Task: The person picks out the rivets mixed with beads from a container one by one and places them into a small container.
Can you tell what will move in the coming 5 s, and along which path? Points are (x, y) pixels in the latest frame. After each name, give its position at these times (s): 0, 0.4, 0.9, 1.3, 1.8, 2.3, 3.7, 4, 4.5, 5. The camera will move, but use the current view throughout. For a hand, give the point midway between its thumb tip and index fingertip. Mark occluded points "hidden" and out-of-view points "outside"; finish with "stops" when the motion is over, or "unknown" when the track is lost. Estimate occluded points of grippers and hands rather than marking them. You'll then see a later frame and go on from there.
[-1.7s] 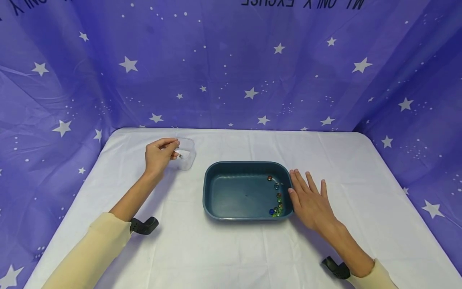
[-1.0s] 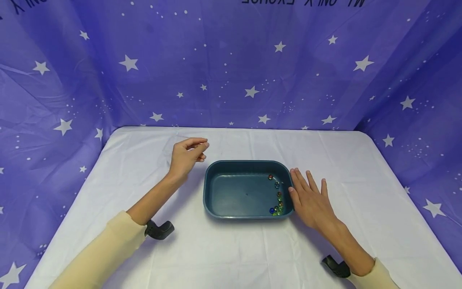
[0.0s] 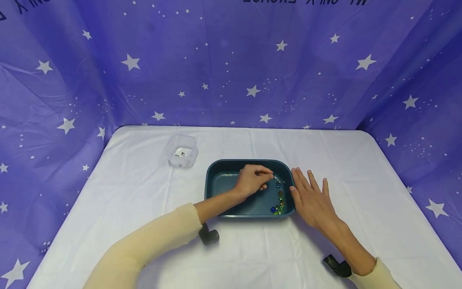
small silver rivet: hidden hidden hidden hidden hidden (279, 184) (279, 173) (272, 164) (224, 148) (186, 145)
left hand: (273, 175) (278, 181) (279, 180) (279, 181) (280, 183) (279, 184) (279, 173) (270, 164) (221, 148) (183, 143)

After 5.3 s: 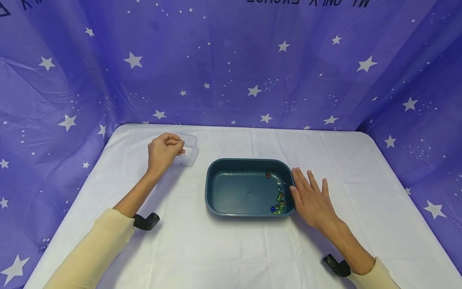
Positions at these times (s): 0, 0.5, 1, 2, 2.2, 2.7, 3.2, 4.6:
left hand: (180, 140) (191, 140) (238, 153) (277, 181) (278, 183) (279, 182) stops

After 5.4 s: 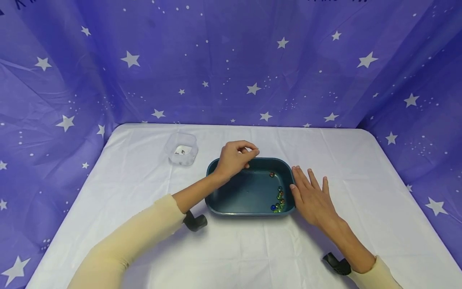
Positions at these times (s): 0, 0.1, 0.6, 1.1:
small silver rivet: (258, 151) (248, 148) (188, 142) hidden
left hand: (257, 151) (247, 148) (187, 141) unknown

